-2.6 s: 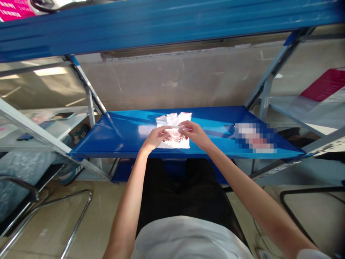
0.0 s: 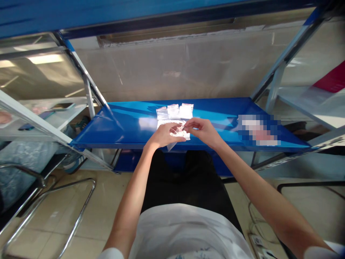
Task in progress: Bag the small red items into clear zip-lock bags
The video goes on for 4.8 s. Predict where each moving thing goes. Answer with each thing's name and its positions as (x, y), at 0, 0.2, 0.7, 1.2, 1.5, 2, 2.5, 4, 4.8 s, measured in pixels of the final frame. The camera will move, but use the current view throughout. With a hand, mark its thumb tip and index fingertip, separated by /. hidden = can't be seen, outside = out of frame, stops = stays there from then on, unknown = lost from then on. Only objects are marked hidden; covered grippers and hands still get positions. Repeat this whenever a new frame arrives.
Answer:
right hand: (184, 129)/(185, 128) (182, 131)/(182, 130) (188, 122)/(185, 123) (188, 130)/(185, 131) (186, 130)/(184, 131) (188, 123)/(189, 125) (184, 122)/(183, 124) (179, 129)/(180, 131) (184, 131)/(183, 132)

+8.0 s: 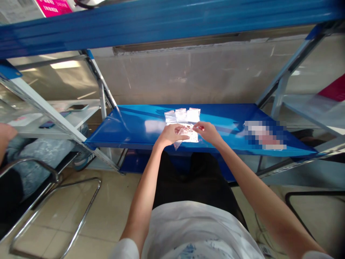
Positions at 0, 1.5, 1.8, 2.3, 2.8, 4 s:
small clear zip-lock bag: (178, 141) (193, 137) (194, 135) (199, 137) (199, 139) (208, 134)
left hand: (189, 139)/(185, 129) (192, 131)/(189, 131) (195, 130)/(190, 131) (198, 130)/(196, 134) (202, 129)/(199, 133) (203, 129)/(203, 125)
right hand: (192, 128)/(192, 130) (199, 131)/(200, 132) (201, 130)/(203, 133) (200, 130)/(201, 134) (199, 130)/(198, 135) (208, 131)/(213, 123)

